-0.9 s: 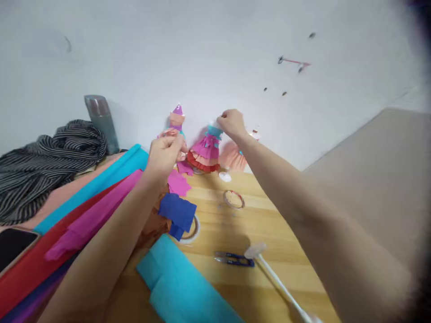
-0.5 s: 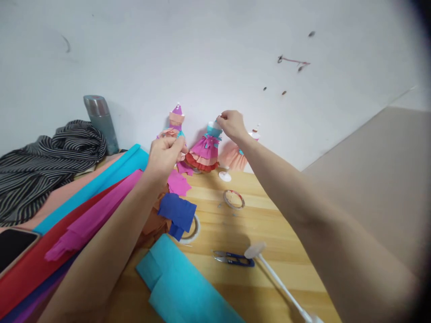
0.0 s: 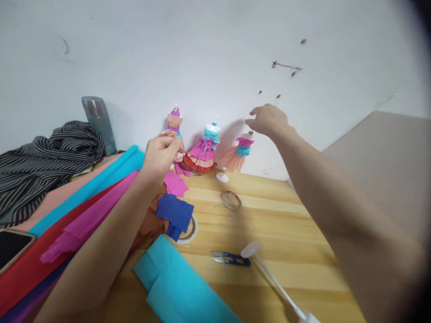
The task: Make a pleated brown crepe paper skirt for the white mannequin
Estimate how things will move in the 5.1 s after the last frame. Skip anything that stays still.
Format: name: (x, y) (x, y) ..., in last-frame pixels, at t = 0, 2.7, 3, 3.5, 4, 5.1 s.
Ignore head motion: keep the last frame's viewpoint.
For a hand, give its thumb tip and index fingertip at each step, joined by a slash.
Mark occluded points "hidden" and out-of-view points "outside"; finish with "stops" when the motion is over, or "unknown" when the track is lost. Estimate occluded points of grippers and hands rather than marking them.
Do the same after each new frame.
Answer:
white mannequin on stand: (293, 303) (245, 226) (265, 194) (273, 179) (240, 193) (240, 194)
left hand: (180, 139)/(185, 152) (240, 226)/(233, 223) (215, 206)/(210, 206) (230, 216)/(224, 219) (211, 196)/(206, 203) (214, 198)/(208, 208)
right hand: (248, 123)/(248, 116) (264, 237)/(255, 242) (232, 204)/(221, 204) (238, 196)/(234, 196) (221, 209)/(217, 210) (218, 209)/(218, 210)

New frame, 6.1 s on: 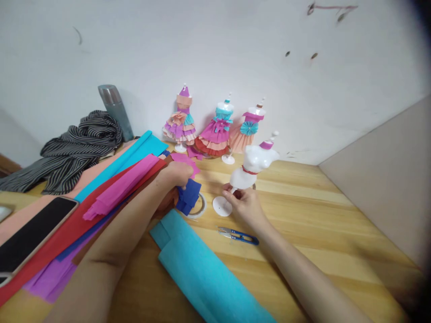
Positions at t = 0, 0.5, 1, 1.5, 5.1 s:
dark blue crepe paper scrap: (188, 195) (175, 176) (170, 177) (172, 168) (184, 192)
wide folded turquoise crepe paper: (205, 274) (205, 274) (197, 277) (193, 271) outside
brown crepe paper strip: (167, 201) (167, 201) (167, 201) (167, 201) (233, 210)
left hand: (187, 188)/(186, 181) (159, 153)/(161, 150) (159, 161)/(157, 158) (184, 145)/(174, 147) (231, 202)/(230, 195)
right hand: (223, 191)/(224, 193) (230, 212)/(244, 222) (209, 273)/(215, 272) (194, 249)/(200, 255) (300, 216)/(256, 202)

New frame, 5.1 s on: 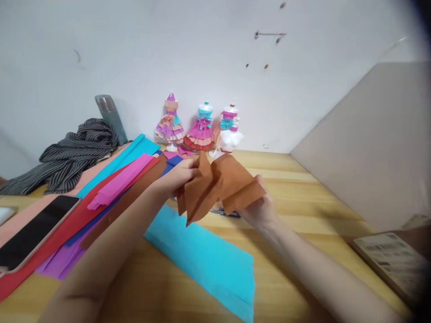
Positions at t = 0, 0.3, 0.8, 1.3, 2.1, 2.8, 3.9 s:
brown crepe paper strip: (217, 185) (220, 190) (204, 207) (224, 215) (219, 181) (222, 150) (225, 159)
left hand: (211, 172)/(212, 170) (219, 179)/(218, 179) (148, 165)/(152, 168) (223, 219)/(231, 187) (207, 181)/(203, 181) (209, 153)/(199, 152) (221, 155)/(209, 160)
right hand: (258, 173)/(232, 173) (232, 185)/(231, 178) (254, 162)/(254, 163) (238, 206)/(246, 214) (250, 168)/(245, 172) (259, 147)/(255, 143) (259, 144)/(254, 141)

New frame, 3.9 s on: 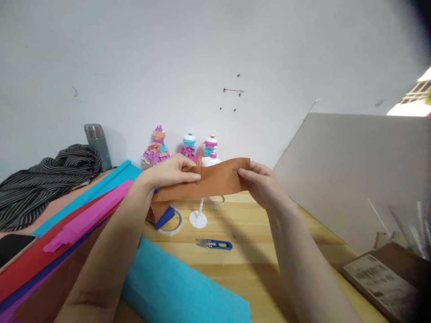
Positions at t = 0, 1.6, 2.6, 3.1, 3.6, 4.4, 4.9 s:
brown crepe paper strip: (205, 183) (206, 205) (207, 197) (210, 189) (210, 186) (214, 192) (230, 202)
right hand: (235, 169)/(231, 168) (236, 174)/(239, 178) (233, 172)/(247, 191) (249, 170)/(249, 180) (257, 162)/(253, 167) (248, 160)/(249, 166) (229, 191)/(222, 194)

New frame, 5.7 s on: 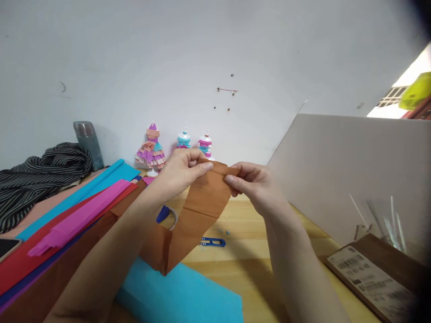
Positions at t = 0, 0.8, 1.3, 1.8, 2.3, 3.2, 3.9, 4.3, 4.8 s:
left hand: (215, 164)/(207, 171) (210, 159)/(208, 162) (209, 162)/(209, 164) (205, 171)/(206, 169) (208, 174)/(212, 162) (205, 163)/(205, 166) (208, 162)/(202, 168) (206, 160)/(201, 167) (202, 166)/(203, 167)
right hand: (222, 177)/(225, 181) (222, 170)/(221, 161) (222, 171)/(221, 169) (221, 170)/(222, 170) (215, 174)/(218, 176) (214, 177)/(218, 173) (219, 175)/(218, 171) (207, 184)/(212, 168) (209, 177)/(211, 179)

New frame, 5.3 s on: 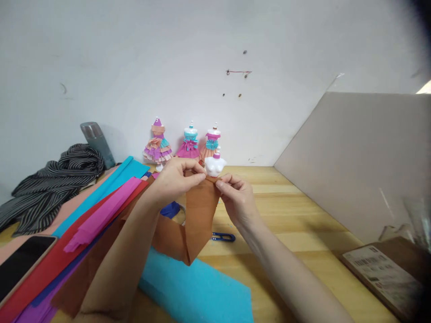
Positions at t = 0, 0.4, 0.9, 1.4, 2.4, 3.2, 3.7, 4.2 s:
brown crepe paper strip: (197, 224) (199, 219) (197, 216) (195, 216) (200, 214) (199, 215) (193, 217) (188, 217)
left hand: (206, 176)/(206, 179) (209, 182)/(209, 172) (212, 181)/(212, 182) (210, 173)/(210, 172) (203, 169)/(203, 164) (201, 173)/(206, 171) (199, 171)/(198, 175) (198, 172)/(199, 176)
right hand: (215, 182)/(220, 187) (216, 181)/(221, 186) (220, 179)/(223, 184) (216, 183)/(218, 180) (224, 179)/(231, 180) (216, 183)/(216, 176) (213, 184)/(215, 185) (210, 185)/(214, 187)

